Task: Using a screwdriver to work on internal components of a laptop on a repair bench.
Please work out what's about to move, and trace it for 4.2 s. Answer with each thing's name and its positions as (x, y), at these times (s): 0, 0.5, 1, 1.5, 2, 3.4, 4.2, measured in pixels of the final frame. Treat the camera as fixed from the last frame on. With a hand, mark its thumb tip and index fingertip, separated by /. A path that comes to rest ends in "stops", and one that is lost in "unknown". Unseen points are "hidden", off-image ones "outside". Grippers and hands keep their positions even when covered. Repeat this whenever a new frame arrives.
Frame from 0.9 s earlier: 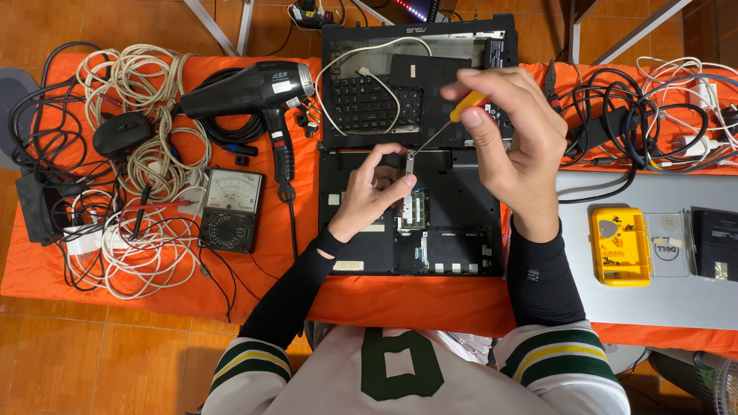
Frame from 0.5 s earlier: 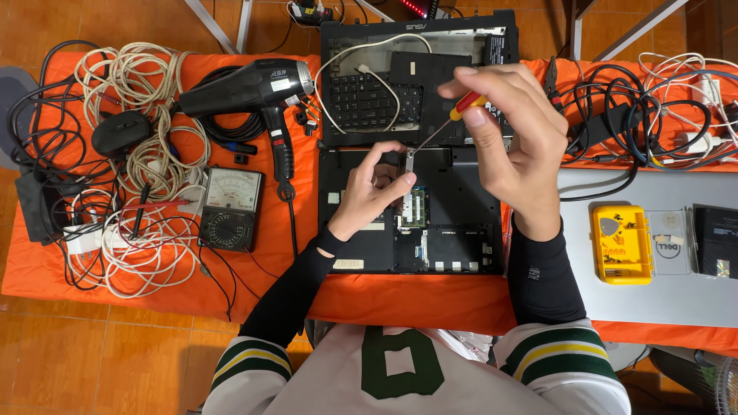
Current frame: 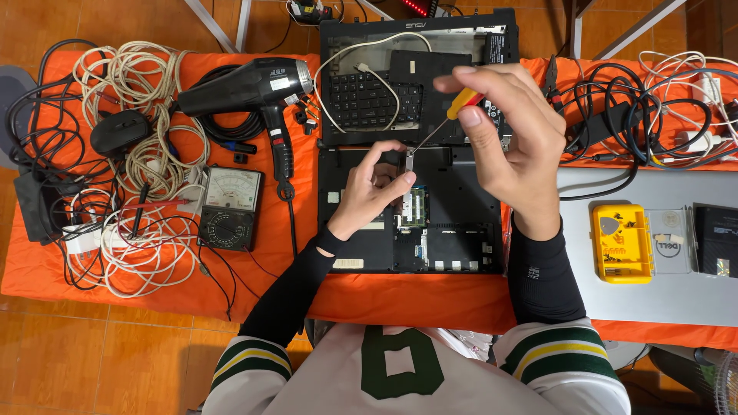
red and yellow screwdriver: (452, 114) (453, 114) (451, 118) (453, 120) (454, 120) hidden outside
silver laptop drive in metal caddy: (409, 174) (409, 173) (409, 175) (409, 177) (409, 176) (390, 164) (380, 162)
left hand: (411, 178)/(405, 152) (412, 178)/(405, 152) (411, 178)/(405, 152) (413, 180)/(405, 153) (414, 179)/(405, 154) (385, 152)/(390, 125) (373, 143)/(388, 125)
right hand: (457, 105)/(458, 73) (458, 103)/(458, 73) (449, 110)/(462, 89) (452, 112)/(466, 90) (454, 118)/(466, 85) outside outside

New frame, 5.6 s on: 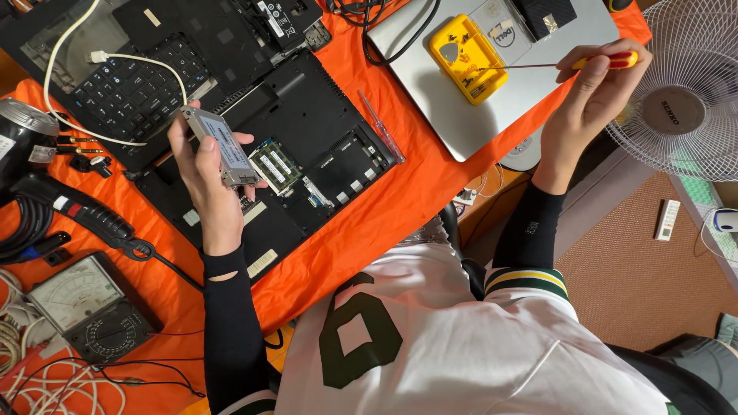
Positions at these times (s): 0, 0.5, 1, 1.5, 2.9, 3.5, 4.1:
red and yellow screwdriver: (567, 66) (568, 67) (568, 68) (568, 67) outside outside outside
silver laptop drive in metal caddy: (223, 146) (224, 148) (224, 148) (225, 148) (202, 156) (200, 153) (201, 145)
left hand: (203, 137)/(193, 100) (205, 139)/(194, 102) (205, 138)/(195, 102) (206, 137)/(195, 100) (195, 154)/(157, 122) (183, 144)/(157, 117) (191, 141)/(156, 114)
right hand: (602, 58)/(598, 59) (602, 60)/(597, 61) (609, 61)/(601, 62) (608, 61)/(599, 62) outside outside outside

